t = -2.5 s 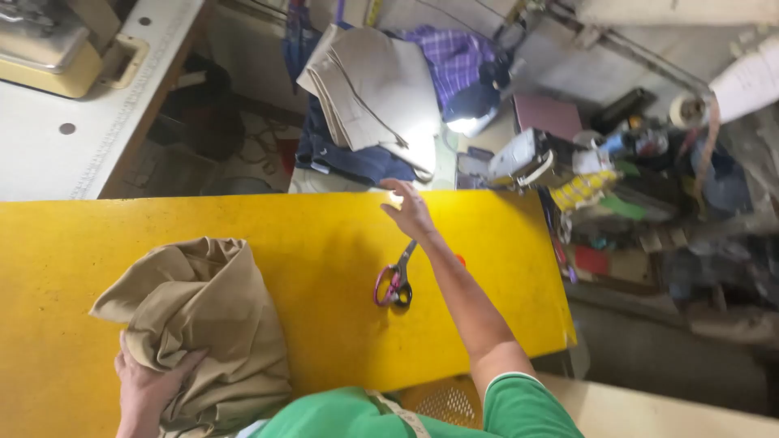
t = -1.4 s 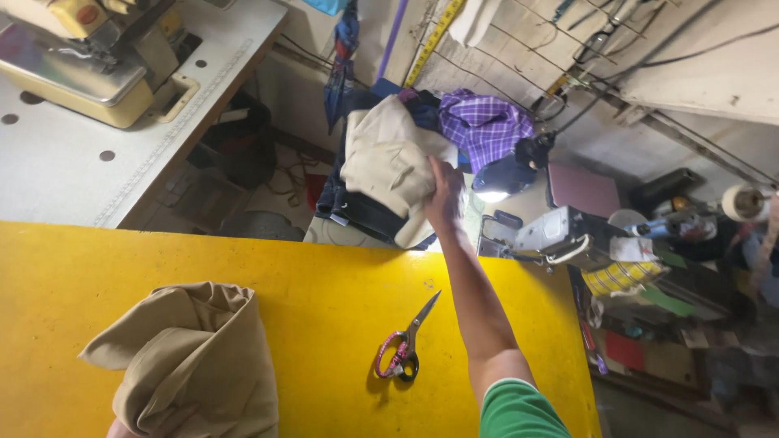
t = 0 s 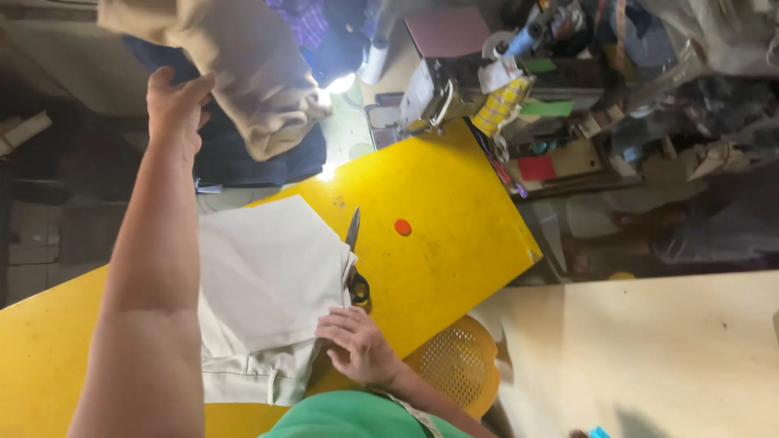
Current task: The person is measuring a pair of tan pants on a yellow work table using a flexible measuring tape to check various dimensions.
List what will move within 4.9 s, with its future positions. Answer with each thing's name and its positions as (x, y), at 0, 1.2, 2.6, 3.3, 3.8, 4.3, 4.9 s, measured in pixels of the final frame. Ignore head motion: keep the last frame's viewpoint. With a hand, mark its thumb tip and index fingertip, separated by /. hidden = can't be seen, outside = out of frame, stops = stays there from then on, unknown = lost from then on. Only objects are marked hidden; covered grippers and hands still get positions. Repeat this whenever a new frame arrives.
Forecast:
light beige pants: (265, 292) (252, 292) (170, 336) (153, 350) (153, 348) (161, 345) (178, 385)
dark khaki pants: (243, 67) (273, 103) stops
pink-handled scissors: (354, 262) (354, 262) (361, 202) (371, 199) (366, 218) stops
round orange tailor's chalk: (403, 227) (421, 188) (443, 181) stops
left hand: (211, 76)/(173, 67) (212, 310)/(167, 303) (59, 401)/(6, 383) outside outside outside outside
right hand: (329, 349)/(317, 333) (417, 191)/(418, 184) (374, 225)/(359, 202) (363, 219)/(357, 200) (227, 418)/(180, 398) (226, 361)/(206, 352) (347, 319)/(339, 291)

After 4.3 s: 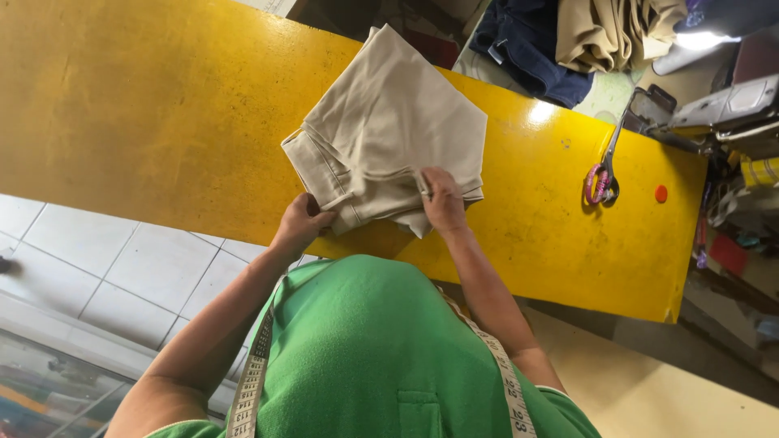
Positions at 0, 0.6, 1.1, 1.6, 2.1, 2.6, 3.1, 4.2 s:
light beige pants: (387, 140) (412, 169) (435, 173) (444, 172) (443, 179) (452, 183) (448, 186) (440, 185)
left hand: (337, 212)/(322, 203) (330, 159)/(326, 146) (412, 181)/(410, 145) (417, 173)/(385, 118) (429, 149)/(447, 120) (461, 150)/(471, 147) (453, 140)/(461, 136) (436, 143)/(471, 112)
right hand: (423, 185)/(421, 167) (558, 222)/(599, 193) (417, 178)/(416, 163) (446, 168)/(451, 148) (445, 169)/(454, 138) (488, 153)/(483, 120) (467, 164)/(459, 127) (443, 165)/(455, 139)

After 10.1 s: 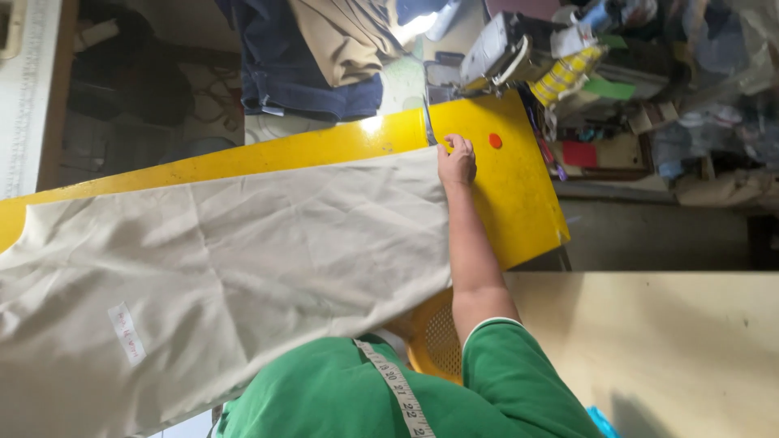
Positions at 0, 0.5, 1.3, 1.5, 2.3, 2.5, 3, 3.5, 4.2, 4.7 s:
light beige pants: (198, 285) (207, 289) (131, 340) (115, 358) (123, 343) (84, 346) outside outside outside outside
pink-handled scissors: (431, 134) (445, 124) (446, 167) stops
right hand: (440, 145)/(445, 140) (445, 132)/(450, 131) (250, 274)/(245, 242) (253, 269)/(248, 238) (67, 338)/(26, 319) (57, 268)/outside outside outside outside outside

